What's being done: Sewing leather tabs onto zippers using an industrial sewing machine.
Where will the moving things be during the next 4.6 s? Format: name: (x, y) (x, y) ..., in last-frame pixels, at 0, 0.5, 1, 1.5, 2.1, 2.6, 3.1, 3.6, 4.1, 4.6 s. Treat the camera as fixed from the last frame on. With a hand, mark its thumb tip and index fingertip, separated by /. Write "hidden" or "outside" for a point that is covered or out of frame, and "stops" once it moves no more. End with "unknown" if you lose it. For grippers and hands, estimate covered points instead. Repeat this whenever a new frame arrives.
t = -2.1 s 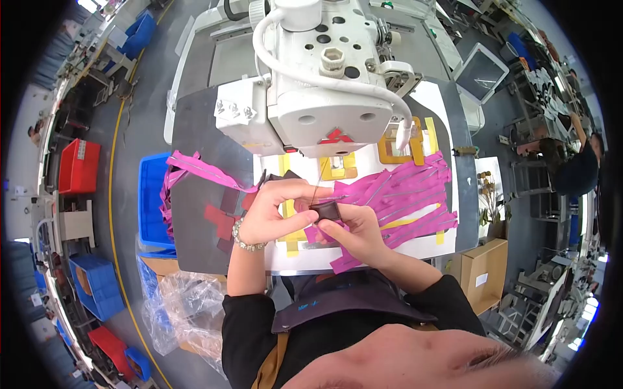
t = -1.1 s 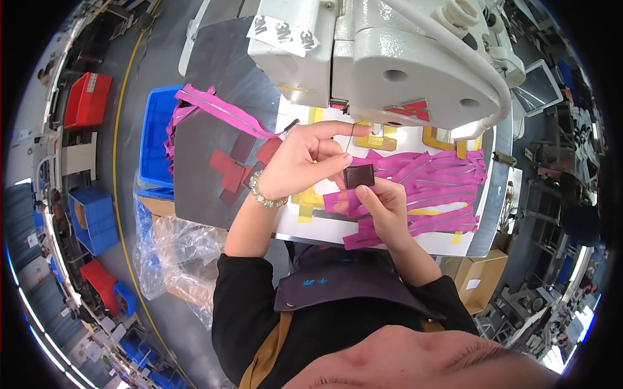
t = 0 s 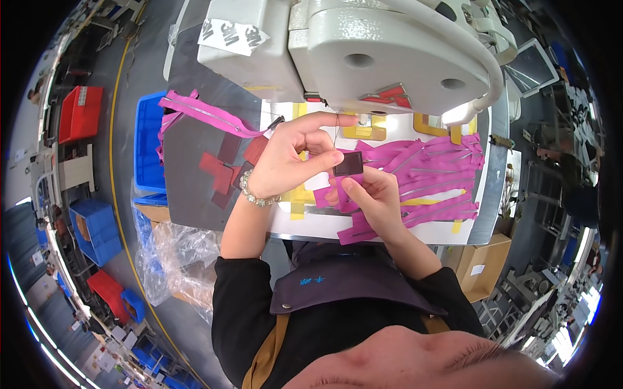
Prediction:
pink zipper with dark leather tab: (348, 194) (347, 195) (348, 196) (352, 197) (349, 197) (349, 197) (348, 196) (357, 167) (363, 166) (300, 182)
left hand: (338, 159)/(352, 120) (341, 156)/(348, 120) (340, 154)/(349, 120) (342, 153)/(351, 122) (336, 150)/(347, 120) (337, 146)/(349, 117) (345, 153)/(350, 121) (324, 124)/(326, 114) (301, 100)/(301, 97) (293, 108)/(288, 113)
right hand: (344, 182)/(331, 176) (345, 178)/(330, 177) (348, 172)/(334, 181) (352, 167)/(343, 184) (346, 175)/(334, 175) (344, 175)/(336, 176) (342, 174)/(348, 186) (365, 211)/(373, 161) (423, 216)/(420, 227) (308, 262)/(300, 260)

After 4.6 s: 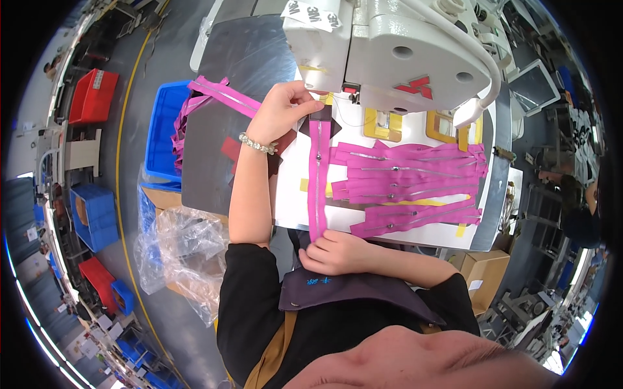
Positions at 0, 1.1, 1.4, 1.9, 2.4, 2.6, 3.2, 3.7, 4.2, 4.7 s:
pink zipper with dark leather tab: (317, 175) (316, 181) (316, 181) (292, 170) stops
dark leather tab with red backing: hidden (241, 163) (241, 168) (349, 214) (368, 222) (371, 224) (379, 205) (383, 193) (371, 176) (371, 176)
left hand: (319, 105)/(314, 110) (245, 161)/(227, 140) (244, 168)/(230, 153) (348, 223)/(334, 210) (354, 221)/(368, 217) (359, 231)/(369, 222) (372, 211)/(365, 208) (374, 201)/(367, 197) (365, 180)/(357, 181) (365, 182)/(355, 181)
right hand: (317, 255)/(311, 252) (339, 242)/(334, 240) (334, 244)/(331, 243) (358, 216)/(357, 210) (372, 207)/(378, 209) (376, 210)/(383, 210) (383, 208)/(384, 198) (383, 200)/(386, 194) (371, 185)/(374, 177) (371, 186)/(374, 179)

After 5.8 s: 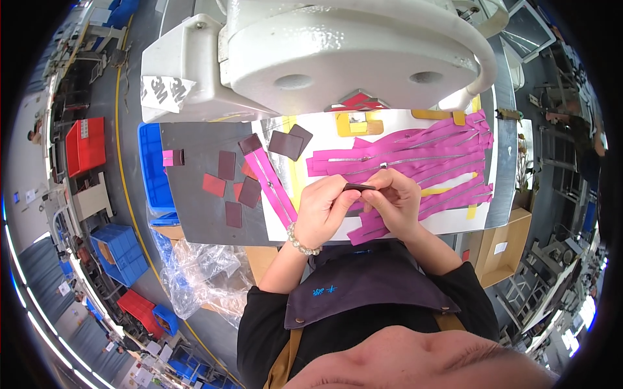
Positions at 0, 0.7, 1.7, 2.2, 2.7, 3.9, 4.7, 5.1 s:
dark leather tab with red backing: (360, 188) (360, 203) (366, 198) (363, 195) (350, 185) (359, 116) stops
left hand: (358, 192)/(353, 194) (358, 206)/(338, 211) (363, 212)/(359, 206) (362, 204)/(353, 195) (350, 188)/(338, 193) (355, 153)/(349, 120) (346, 139)/(348, 117) (341, 144)/(346, 123)
right hand: (364, 192)/(366, 190) (365, 206)/(371, 205) (369, 202)/(376, 203) (369, 202)/(377, 200) (355, 192)/(363, 194) (359, 109)/(368, 117) (385, 131)/(374, 114) (389, 130)/(371, 119)

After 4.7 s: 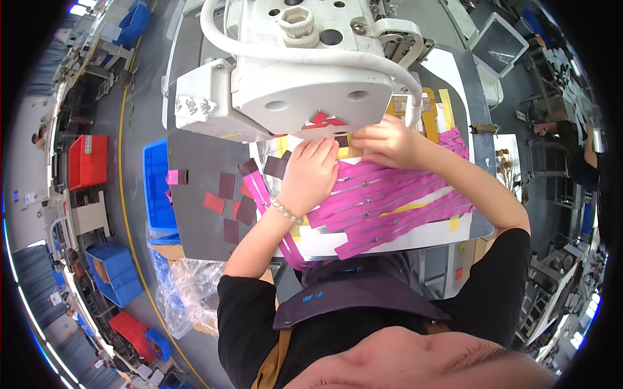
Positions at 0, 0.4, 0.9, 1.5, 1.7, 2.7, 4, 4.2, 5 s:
pink zipper: hidden hidden hidden (383, 168) (380, 167) (371, 165) (389, 140) (372, 143) (449, 126)
left hand: (333, 163)/(334, 144) (327, 167)/(331, 148) (324, 164)/(327, 152) (337, 194)/(339, 175) (338, 193)/(338, 172) (350, 197)/(348, 187) (376, 201)/(373, 153) (366, 199)/(369, 161) (362, 209)/(363, 175)
right hand: (366, 155)/(356, 140) (370, 154)/(353, 145) (366, 155)/(351, 147) (373, 147)/(367, 141) (383, 156)/(379, 150) (373, 188)/(374, 173) (411, 119)/(409, 104) (366, 115)/(362, 103) (386, 146)/(371, 135)

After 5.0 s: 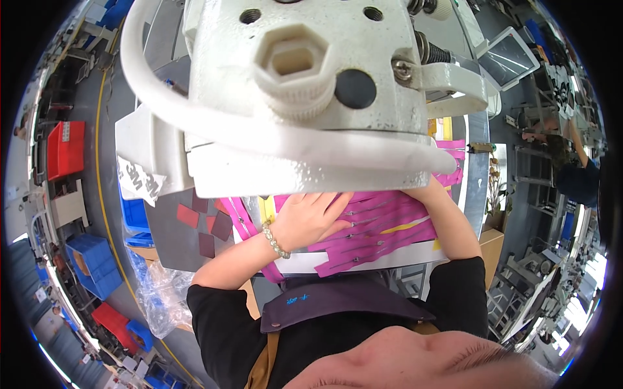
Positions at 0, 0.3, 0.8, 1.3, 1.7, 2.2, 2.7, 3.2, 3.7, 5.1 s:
left hand: (345, 224)/(349, 191) (340, 230)/(347, 196) (338, 231)/(344, 188) (340, 232)/(343, 191) (340, 228)/(345, 190) (346, 221)/(352, 191) (346, 224)/(354, 187) (346, 219)/(354, 182) (350, 218)/(358, 185) (306, 211)/(310, 179)
right hand: (376, 162)/(362, 149) (379, 172)/(367, 155) (370, 174)/(358, 159) (369, 172)/(358, 159) (353, 172)/(342, 163) (344, 171)/(332, 165) (376, 174)/(363, 152) (379, 162)/(365, 149) (380, 163)/(365, 151) (365, 181)/(356, 169)

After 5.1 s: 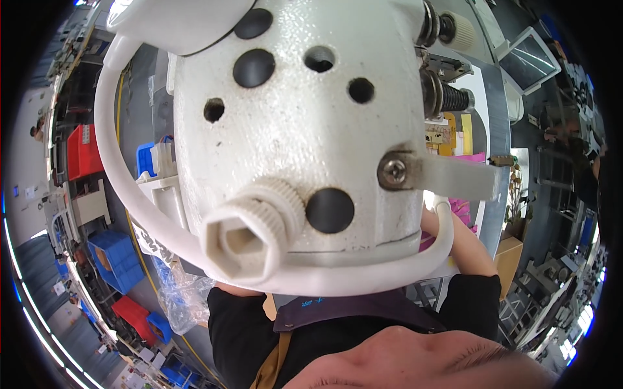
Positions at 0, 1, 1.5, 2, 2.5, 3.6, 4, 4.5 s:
left hand: (324, 223)/(328, 192) (328, 193)/(336, 183) (330, 194)/(330, 179) (331, 193)/(333, 178) (335, 192)/(339, 176) (329, 189)/(332, 167) (328, 187)/(336, 169) (330, 183)/(338, 166)
right hand: (381, 198)/(372, 186) (373, 194)/(368, 184) (374, 194)/(369, 182) (373, 195)/(368, 182) (375, 195)/(369, 181) (360, 187)/(355, 175) stops

